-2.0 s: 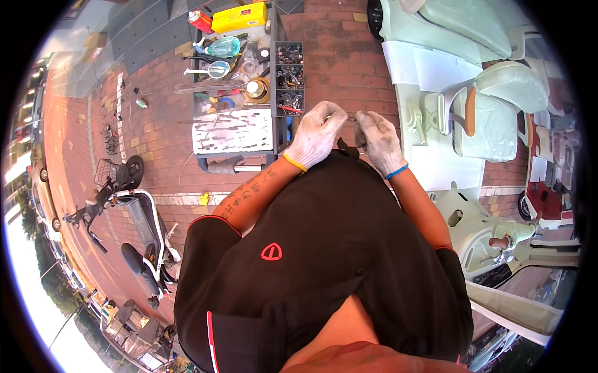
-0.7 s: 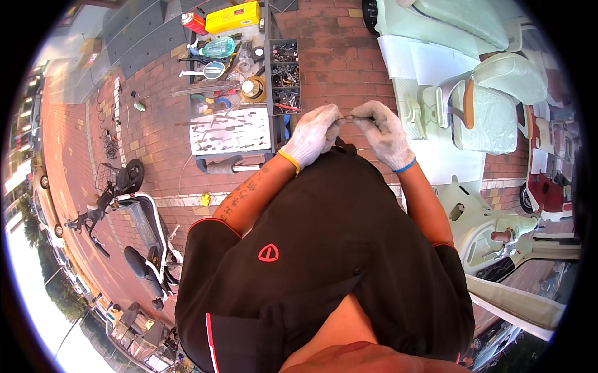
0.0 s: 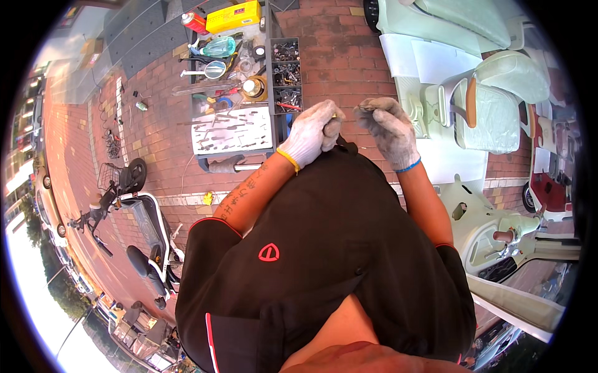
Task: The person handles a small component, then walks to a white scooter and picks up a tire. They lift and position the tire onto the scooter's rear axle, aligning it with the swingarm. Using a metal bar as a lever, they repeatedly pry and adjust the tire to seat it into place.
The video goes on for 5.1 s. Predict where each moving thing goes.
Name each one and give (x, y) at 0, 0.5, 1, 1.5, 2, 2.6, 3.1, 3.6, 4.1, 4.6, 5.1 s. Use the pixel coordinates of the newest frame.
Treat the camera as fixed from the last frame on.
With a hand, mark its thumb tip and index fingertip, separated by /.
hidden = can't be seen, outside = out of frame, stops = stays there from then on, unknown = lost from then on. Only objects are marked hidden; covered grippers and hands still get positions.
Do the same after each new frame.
small metal tire valve: (361, 109) (353, 118) (350, 119) (345, 119) (348, 112) (349, 117) (358, 122) (383, 121) (348, 118) stops
small yellow valve core tool: (335, 116) (334, 116) (338, 120) (337, 114) (336, 109) (336, 118) (344, 123) (328, 115) (329, 117) stops
left hand: (330, 104)/(340, 118) (328, 104)/(340, 117) (330, 106)/(340, 117) (333, 112)/(339, 118) (329, 109)/(339, 104) (332, 111)/(346, 106) (338, 117)/(354, 108) (322, 107)/(335, 100) stops
right hand: (379, 114)/(372, 107) (362, 120)/(359, 114) (357, 123)/(356, 119) (355, 123)/(355, 119) (354, 116)/(354, 116) (361, 112)/(359, 115) (369, 118)/(368, 120) (393, 120)/(394, 121) (356, 123)/(356, 121) (349, 121)/(353, 119) (352, 127)/(352, 120)

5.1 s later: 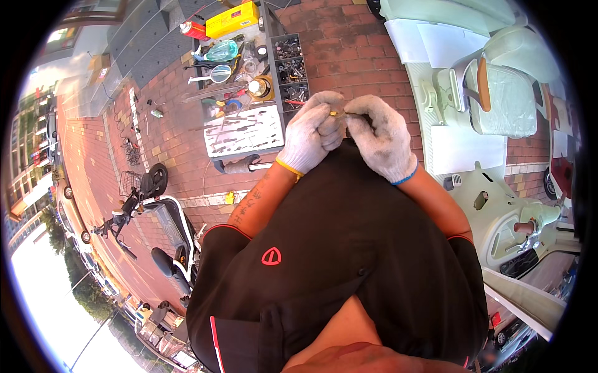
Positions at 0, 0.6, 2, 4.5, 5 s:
left hand: (322, 104)/(336, 97) (324, 104)/(338, 98) (348, 114)/(351, 125) (340, 125)/(342, 119) (323, 120)/(325, 113)
right hand: (352, 121)/(350, 114) (354, 120)/(340, 114) (358, 128)/(334, 102) (355, 122)/(355, 112) (277, 202)/(287, 169)

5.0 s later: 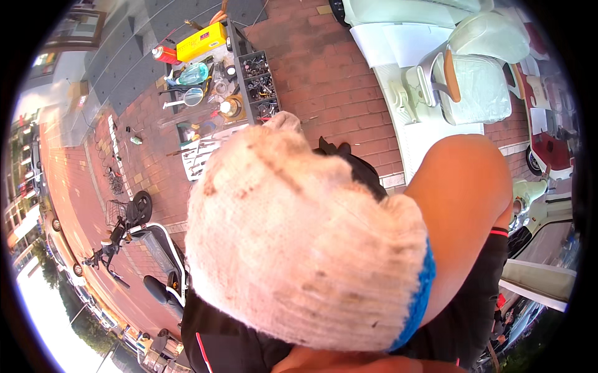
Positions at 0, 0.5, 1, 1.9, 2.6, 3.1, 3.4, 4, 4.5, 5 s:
left hand: (287, 135)/(288, 129) (290, 135)/(292, 129) (314, 127)/(312, 119) (305, 134)/(306, 126) (306, 139)/(308, 132) (305, 132)/(311, 130) (297, 124)/(303, 126) (290, 127)/(302, 131) (288, 125)/(299, 130) (262, 129)/(263, 126)
right hand: (246, 219)/(251, 186) (209, 196)/(228, 165) (319, 117)/(315, 115) (312, 126)/(312, 117) (319, 133)/(318, 131) (315, 134)/(312, 126) (319, 133)/(311, 122) (325, 126)/(315, 121) (323, 126)/(315, 119) (344, 133)/(338, 127)

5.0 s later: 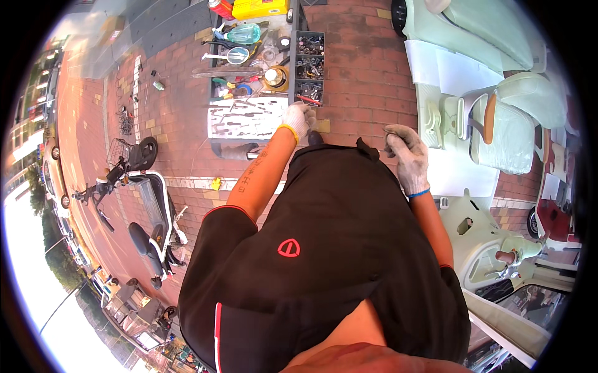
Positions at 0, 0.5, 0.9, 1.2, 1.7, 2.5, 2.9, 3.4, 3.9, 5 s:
left hand: (305, 105)/(307, 102) (313, 136)/(314, 132) (286, 213)/(285, 211) (284, 233)/(283, 228) (253, 257)/(255, 253) (257, 287)/(260, 283) (245, 312)/(247, 309) (212, 309)/(214, 306) (204, 313)/(206, 311) (131, 263)/(133, 260)
right hand: (393, 137)/(388, 129) (392, 144)/(386, 141) (357, 156)/(352, 154) (314, 184)/(313, 177) (240, 228)/(238, 224) (181, 272)/(182, 274) (183, 283)/(184, 283) (176, 290)/(177, 292) (162, 286)/(163, 287) (137, 261)/(137, 256)

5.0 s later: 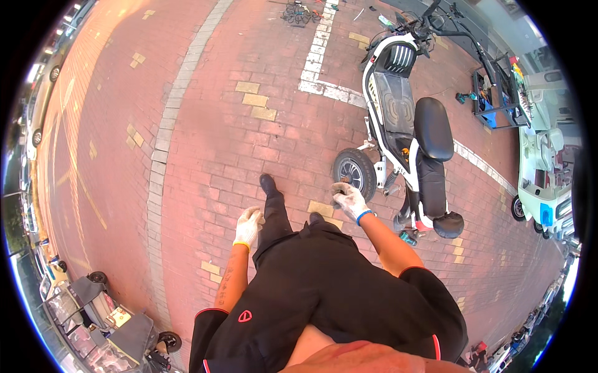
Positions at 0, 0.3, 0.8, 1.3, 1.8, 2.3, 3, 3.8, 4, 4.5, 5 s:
left hand: (259, 211)/(260, 207) (242, 163)/(244, 163) (269, 113)/(270, 114) (248, 93)/(247, 95) (258, 72)/(257, 75) (252, 74)/(252, 77) (237, 57)/(238, 59) outside outside outside (457, 8)/(457, 11)
right hand: (337, 197)/(334, 187) (333, 175)/(333, 174) (328, 168)/(326, 169) (321, 148)/(319, 146) (306, 153)/(305, 153) (303, 160)/(302, 163) (342, 118)/(341, 120) (357, 37)/(355, 40) (374, 12)/(371, 15) (372, 21)/(370, 23) (398, 37)/(393, 40)

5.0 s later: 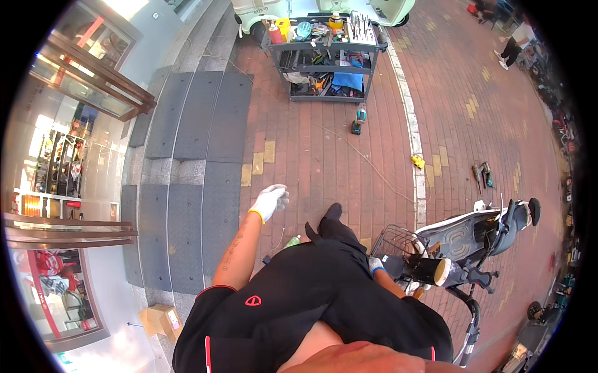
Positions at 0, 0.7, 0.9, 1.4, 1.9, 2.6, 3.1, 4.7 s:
bunch of long metal tire levers: (320, 34) (320, 34) (320, 34) (313, 42) (319, 47) (307, 309) (247, 285) outside
left hand: (280, 190)/(283, 188) (314, 59)/(310, 59) (321, 50)/(312, 48) (317, 57)/(309, 53) (314, 71)/(314, 67) (307, 236)/(315, 241) (377, 288)/(379, 288) (440, 304)/(439, 305)
right hand: (361, 259)/(363, 261) (361, 239)/(361, 239) (337, 246)/(338, 248) (304, 236)/(306, 238) (326, 208)/(324, 210) (311, 297)/(315, 294) (240, 261)/(238, 259) outside

